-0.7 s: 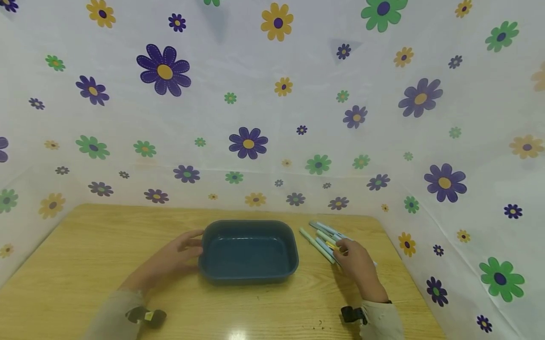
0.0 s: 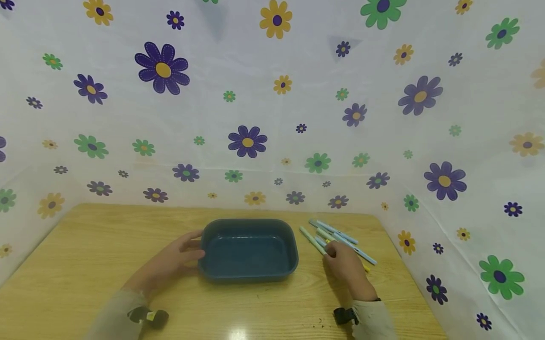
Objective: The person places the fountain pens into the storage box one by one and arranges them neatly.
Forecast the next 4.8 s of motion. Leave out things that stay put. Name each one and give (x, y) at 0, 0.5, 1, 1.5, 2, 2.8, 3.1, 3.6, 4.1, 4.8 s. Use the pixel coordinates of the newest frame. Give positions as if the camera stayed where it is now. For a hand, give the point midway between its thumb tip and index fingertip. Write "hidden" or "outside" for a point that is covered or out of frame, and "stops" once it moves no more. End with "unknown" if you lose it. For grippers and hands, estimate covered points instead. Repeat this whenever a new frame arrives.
pale green pen: (317, 244) (317, 245) (316, 247) (319, 239) (318, 237) (317, 229) (317, 225) (314, 227) (310, 228) (297, 227)
right hand: (325, 251) (323, 250) (320, 250) (320, 237) (317, 235) (315, 227) (314, 224) (313, 221) (310, 221) (298, 222)

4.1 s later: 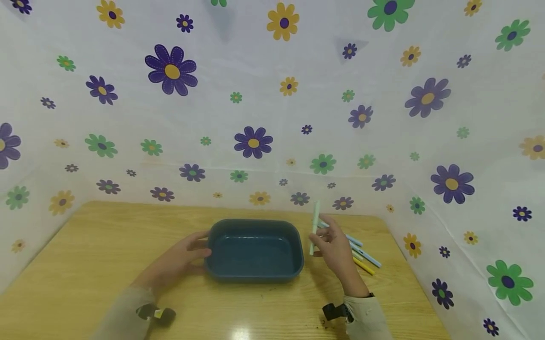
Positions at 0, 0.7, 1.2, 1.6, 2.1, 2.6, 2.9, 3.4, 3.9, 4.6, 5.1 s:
pale green pen: (314, 229) (302, 228) (284, 229) (265, 234) (244, 246) (239, 253) (236, 253) stops
right hand: (315, 222) (302, 222) (284, 222) (266, 228) (245, 241) (241, 249) (239, 253) (236, 253) (246, 238) (304, 225) (315, 227)

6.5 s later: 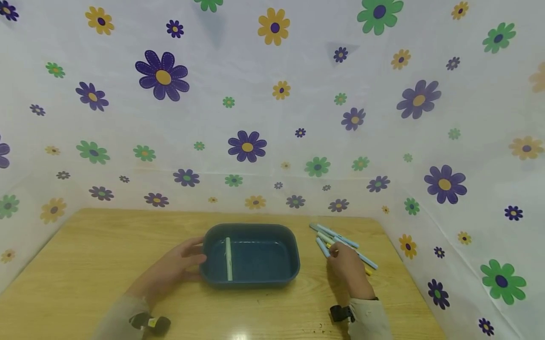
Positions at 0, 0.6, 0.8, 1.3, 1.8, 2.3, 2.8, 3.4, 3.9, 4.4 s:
light blue pen: (330, 257) (320, 260) (321, 261) (320, 262) (318, 262) (318, 263) (318, 252) (318, 241) stops
right hand: (330, 252) (319, 253) (321, 253) (319, 253) (317, 253) (317, 256) (318, 245) (316, 230) stops

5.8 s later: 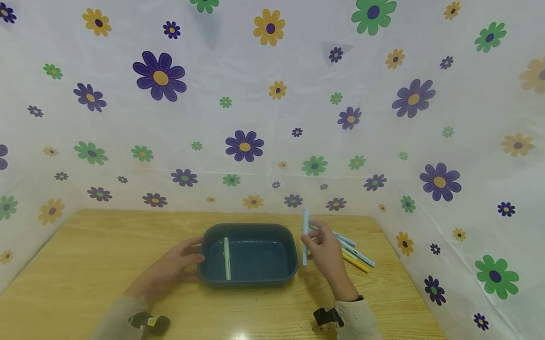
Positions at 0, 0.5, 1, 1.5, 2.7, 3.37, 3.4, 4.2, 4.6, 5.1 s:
light blue pen: (306, 237) (301, 238) (296, 240) (287, 241) (252, 249) (242, 254) (242, 254) (234, 258) stops
right hand: (305, 226) (300, 228) (294, 229) (286, 229) (253, 239) (244, 246) (244, 247) (239, 254) (238, 252) (250, 239)

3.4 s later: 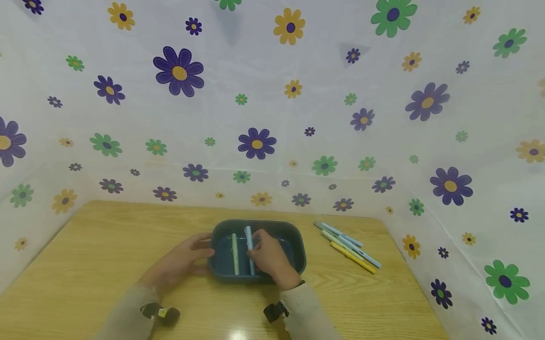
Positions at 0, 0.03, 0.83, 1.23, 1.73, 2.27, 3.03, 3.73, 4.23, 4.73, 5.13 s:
yellow pen: (353, 258) (353, 258) (353, 258) (353, 258) (353, 258) (353, 258) (353, 258) (353, 258) (349, 258) (342, 261) (341, 262)
right hand: (253, 243) (253, 243) (248, 250) (246, 248) (260, 236) (304, 229) (323, 235) (344, 245) (342, 248) (340, 248) (336, 252)

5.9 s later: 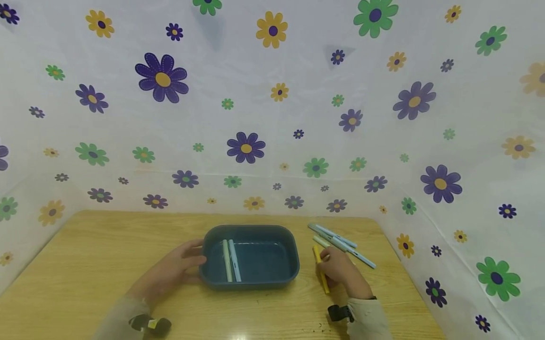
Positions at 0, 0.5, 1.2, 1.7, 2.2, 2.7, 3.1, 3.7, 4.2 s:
yellow pen: (321, 270) (318, 264) (311, 251) (313, 242) (312, 240) stops
right hand: (319, 258) (316, 253) (310, 240) (312, 231) (311, 229) stops

